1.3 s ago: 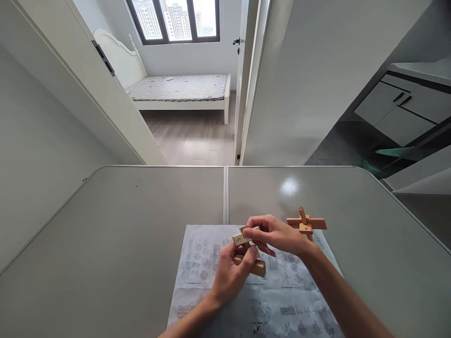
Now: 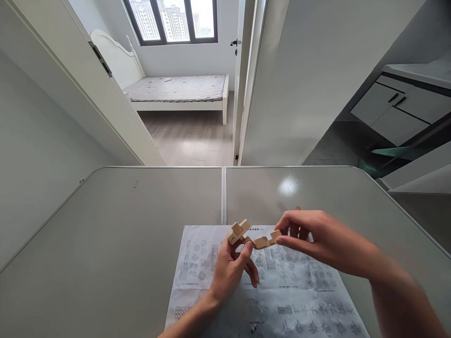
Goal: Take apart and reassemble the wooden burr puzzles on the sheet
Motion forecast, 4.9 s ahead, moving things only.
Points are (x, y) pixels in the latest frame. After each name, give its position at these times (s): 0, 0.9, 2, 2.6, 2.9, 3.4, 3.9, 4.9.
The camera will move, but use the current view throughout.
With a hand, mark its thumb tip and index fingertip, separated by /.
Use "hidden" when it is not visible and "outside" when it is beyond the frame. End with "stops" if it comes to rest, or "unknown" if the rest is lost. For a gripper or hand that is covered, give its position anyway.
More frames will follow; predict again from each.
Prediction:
light wooden burr puzzle: (239, 232) (247, 240) (249, 243) (245, 238) (242, 236) (239, 238) (297, 254) (309, 253)
light notched wooden bar: (267, 240) (257, 245) hidden hidden hidden hidden hidden hidden
left hand: (253, 240)/(250, 238) (263, 253)/(247, 231) (248, 245)/(256, 237) (240, 240)/(254, 248) (246, 251)/(255, 231) (252, 259)/(242, 220) (248, 241)/(245, 227) (238, 235)/(235, 240)
right hand: (274, 238)/(280, 242) (262, 242)/(272, 248) (261, 234)/(259, 240) (251, 231)/(256, 244) (250, 231)/(263, 246) (243, 223)/(261, 248) (307, 252)/(320, 284) (318, 250)/(324, 281)

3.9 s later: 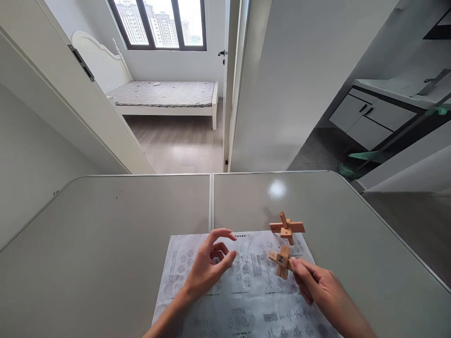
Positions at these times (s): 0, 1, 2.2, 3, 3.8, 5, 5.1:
light wooden burr puzzle: (283, 261) (297, 256) (294, 252) stops
left hand: (236, 251)/(233, 237) (225, 245)/(223, 250) (210, 248)/(197, 263) (216, 253)/(205, 265) stops
right hand: (292, 259)/(305, 289) (302, 256)/(308, 286) unknown

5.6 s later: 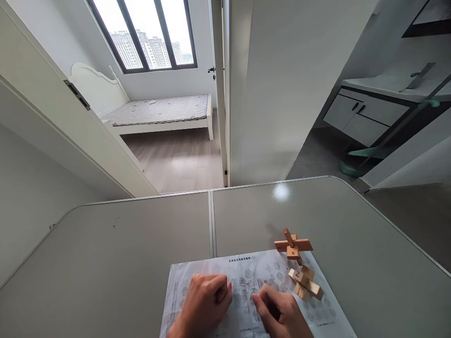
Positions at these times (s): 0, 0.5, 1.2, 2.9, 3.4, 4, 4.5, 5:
brown notched wooden piece marked 2: (292, 249) (292, 249) (292, 249) (292, 249) (292, 249) (293, 247) (290, 246) (278, 251)
right hand: (252, 296)/(263, 318) (252, 296)/(263, 317) (253, 296)/(263, 318) (267, 283)/(272, 255) (274, 277)/(288, 251) (281, 270)/(298, 243) (278, 273)/(288, 249) (271, 280)/(270, 269)

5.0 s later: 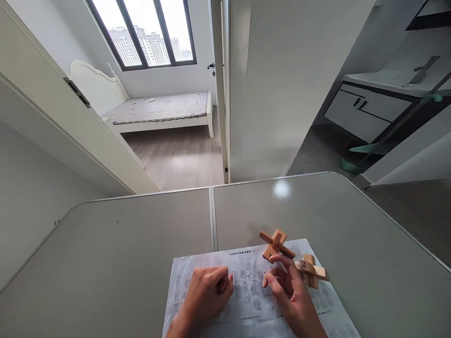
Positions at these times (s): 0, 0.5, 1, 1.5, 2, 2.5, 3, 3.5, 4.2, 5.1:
brown notched wooden piece marked 2: (277, 245) (251, 272) (250, 272) (249, 273) (250, 275) (251, 278) (248, 295) stops
brown slotted wooden piece marked 1: hidden hidden hidden hidden hidden hidden (257, 295) (261, 296) (238, 292) (247, 299)
brown notched wooden piece marked 3: hidden hidden hidden hidden hidden hidden hidden hidden (253, 293) (244, 295)
left hand: (225, 276)/(217, 291) (236, 287)/(236, 273) (238, 279)/(231, 292) (237, 279)/(231, 296) (238, 278)/(231, 296) (238, 282)/(239, 280) (252, 336)/(244, 265) (248, 335)/(249, 268) outside/(247, 269) (247, 335)/(245, 271)
right hand: (270, 272)/(269, 262) (259, 290)/(267, 302) (256, 285)/(254, 288) (258, 284)/(260, 293) (257, 284)/(260, 294) (260, 291)/(264, 294) (261, 300)/(257, 304) (263, 297)/(259, 303) (260, 300)/(262, 304) (267, 302)/(264, 303)

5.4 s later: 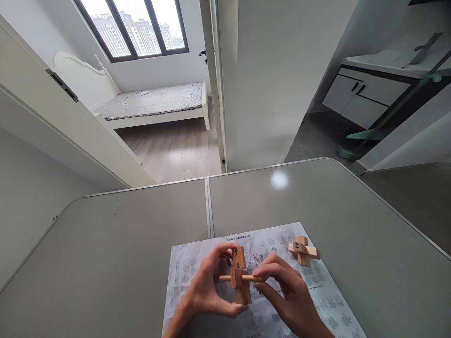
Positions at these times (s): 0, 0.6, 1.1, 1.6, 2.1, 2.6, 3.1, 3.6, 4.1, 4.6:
brown notched wooden piece marked 2: (240, 275) (240, 266) (239, 267) (227, 252) (228, 253) (235, 262) (240, 266) (238, 261) stops
brown slotted wooden piece marked 1: (239, 278) (246, 275) (242, 273) (229, 256) (229, 255) (236, 265) (239, 270) (239, 275) (240, 273) (239, 277)
brown notched wooden piece marked 3: (236, 275) (244, 284) (250, 271) (255, 256) (243, 271) (241, 253) stops
left hand: (239, 304)/(237, 251) (244, 287)/(236, 251) (241, 282)/(234, 249) (232, 265)/(218, 236) (235, 266)/(219, 234) (236, 284)/(229, 241) (244, 299)/(233, 244) (242, 288)/(234, 239) (240, 284)/(235, 240) (238, 279)/(239, 244)
right hand: (256, 281)/(254, 280) (249, 305)/(254, 245) (254, 288)/(262, 243) (254, 270)/(265, 240) (250, 281)/(244, 254) (259, 268)/(251, 256) (256, 271)/(252, 271) (258, 274)/(253, 276) (259, 275)/(256, 278) (258, 277)/(255, 281)

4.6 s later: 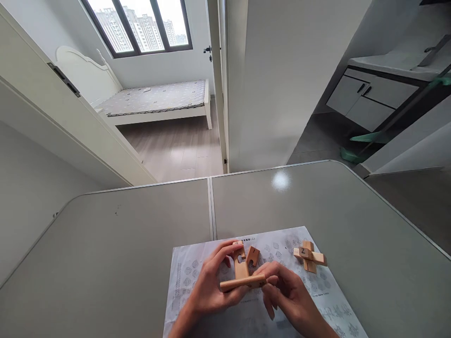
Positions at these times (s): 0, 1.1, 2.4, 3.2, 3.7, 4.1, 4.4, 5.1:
brown notched wooden piece marked 2: (241, 264) (244, 274) (244, 267) (236, 256) (237, 258) (242, 266) (242, 266) (245, 277)
brown slotted wooden piece marked 1: (243, 283) (255, 290) (260, 274) (271, 283) (262, 278) (266, 279) (266, 280) (259, 281)
brown notched wooden piece marked 3: (253, 258) (253, 258) (253, 258) (253, 258) (253, 258) (253, 258) (253, 258) (253, 277)
left hand: (242, 285)/(244, 248) (238, 263)/(248, 254) (230, 260)/(240, 254) (233, 257)/(229, 277) (234, 257)/(229, 279) (238, 261)/(232, 281) (238, 265)/(237, 269) (262, 319)/(255, 252)
right hand: (264, 283)/(260, 287) (276, 275)/(273, 285) (279, 269)/(282, 273) (273, 257)/(277, 271) (266, 257)/(264, 259) (266, 259)/(263, 256) (266, 259)/(262, 256) (262, 265)/(253, 259)

